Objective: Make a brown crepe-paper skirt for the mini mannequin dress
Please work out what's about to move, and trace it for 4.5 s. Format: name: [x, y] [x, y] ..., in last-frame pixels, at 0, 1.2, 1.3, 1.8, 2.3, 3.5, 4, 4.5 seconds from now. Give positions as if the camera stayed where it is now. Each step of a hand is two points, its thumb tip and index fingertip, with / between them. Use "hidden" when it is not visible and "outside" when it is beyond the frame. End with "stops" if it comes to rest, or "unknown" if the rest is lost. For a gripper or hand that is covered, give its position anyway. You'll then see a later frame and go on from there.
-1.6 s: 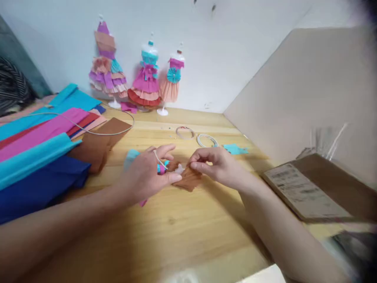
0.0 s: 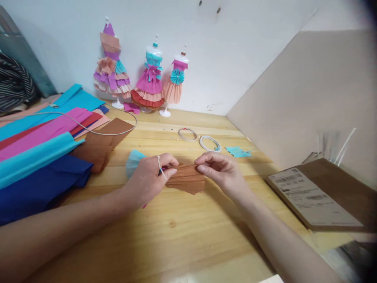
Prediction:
pleated brown crepe paper: [187, 178] [182, 177] [183, 177] [182, 175] [181, 171] [178, 167] stops
white string: [160, 166] [166, 176] [167, 179] [168, 181] [166, 180] [165, 173] [166, 171] [165, 167]
mini mannequin with turquoise and magenta paper dress: [136, 161] [136, 161] [136, 161] [136, 161] [136, 161] [145, 197] stops
left hand: [172, 168]/[177, 168] [165, 176]/[168, 181] [169, 182]/[168, 182] [172, 176]/[164, 182] [170, 175]/[161, 182] [168, 176]/[165, 181] [167, 175]/[166, 180] [166, 172]/[169, 175]
right hand: [196, 167]/[196, 165] [185, 199]/[190, 192] [184, 194]/[189, 192] [183, 186]/[185, 183] [183, 183]/[180, 180] [175, 179]/[174, 180] [172, 178]/[170, 179] [173, 175]/[173, 179]

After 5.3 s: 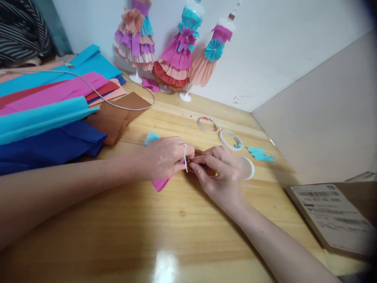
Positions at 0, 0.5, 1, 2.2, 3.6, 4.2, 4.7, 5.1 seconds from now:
pleated brown crepe paper: [197, 156] [198, 154] [197, 153] [207, 161] [199, 160] [199, 162] [201, 161] [202, 162]
white string: [186, 158] [185, 155] [186, 177] [183, 176] hidden [185, 176] stops
mini mannequin with turquoise and magenta paper dress: [162, 182] [162, 181] [154, 142] [157, 140] hidden [159, 140] stops
right hand: [193, 160]/[192, 163] [193, 160]/[192, 164] [193, 160]/[192, 164] [232, 152]/[229, 150] [198, 155]/[192, 159] [200, 153]/[194, 149] [203, 149]/[198, 147] [203, 150]/[198, 150]

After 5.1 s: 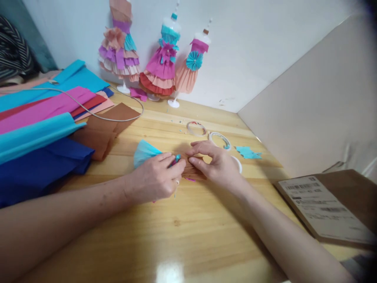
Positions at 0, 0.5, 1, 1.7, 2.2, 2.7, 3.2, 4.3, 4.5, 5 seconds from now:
left hand: [182, 173]/[177, 174] [182, 172]/[179, 171] [180, 171]/[181, 167] [181, 173]/[178, 172] [180, 170]/[180, 168] [181, 171]/[179, 171] stops
right hand: [192, 157]/[187, 156] [193, 156]/[187, 154] [193, 159]/[186, 161] [197, 153]/[194, 153] [191, 158]/[188, 162] [204, 154]/[198, 153] [214, 158]/[209, 158] [206, 152]/[206, 158] [202, 158]/[207, 157] [211, 164]/[210, 156]

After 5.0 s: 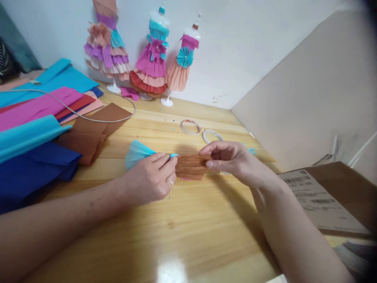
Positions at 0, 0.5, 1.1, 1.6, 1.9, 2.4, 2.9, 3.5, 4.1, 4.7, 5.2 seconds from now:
pleated brown crepe paper: [191, 167] [191, 167] [191, 166] [190, 167] [189, 167] [187, 167] [184, 168] [183, 169] [180, 167] [181, 163] [184, 168]
right hand: [203, 164]/[202, 155] [207, 168]/[202, 162] [200, 159]/[203, 161] [204, 157]/[197, 154] [203, 160]/[199, 165] [189, 161]/[182, 156] [186, 160]/[180, 165] [186, 161]/[180, 167] [184, 182]/[178, 192] [179, 180]/[174, 187] [190, 180]/[187, 190]

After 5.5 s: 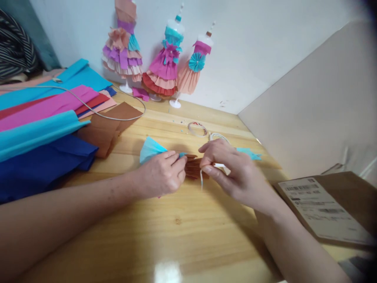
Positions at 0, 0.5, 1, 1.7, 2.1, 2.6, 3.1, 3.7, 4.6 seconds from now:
pleated brown crepe paper: [193, 167] [193, 168] [192, 168] [190, 169] [190, 168] [190, 171] [188, 173] [189, 170] [187, 162]
white string: [201, 178] [195, 163] [191, 167] [188, 167] [188, 167] [190, 168] [188, 171] [187, 168] hidden
mini mannequin with turquoise and magenta paper dress: [154, 148] [154, 149] [154, 148] [154, 148] [154, 147] [155, 147] [155, 148] [154, 145] [175, 158]
left hand: [183, 170]/[182, 169] [183, 170]/[182, 169] [182, 168]/[181, 168] [181, 167]/[183, 164] [183, 168]/[182, 166] [186, 169]/[178, 172] [185, 169]/[177, 173] [179, 170]/[174, 173] [184, 168]/[186, 168]
right hand: [205, 164]/[208, 172] [198, 152]/[195, 161] [195, 156]/[193, 161] [188, 157]/[186, 161] [188, 157]/[186, 155] [189, 158]/[186, 163] [191, 160]/[184, 166] [188, 159]/[186, 167] [188, 159]/[183, 166]

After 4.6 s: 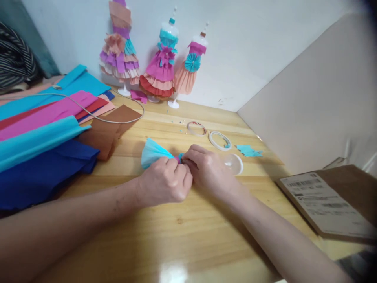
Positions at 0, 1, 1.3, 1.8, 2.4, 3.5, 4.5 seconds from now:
left hand: [184, 168]/[185, 169] [181, 179]/[177, 182] [180, 179]/[177, 182] [175, 181]/[174, 179] [184, 222]/[165, 189] [179, 196]/[170, 200] [192, 208]/[179, 192]

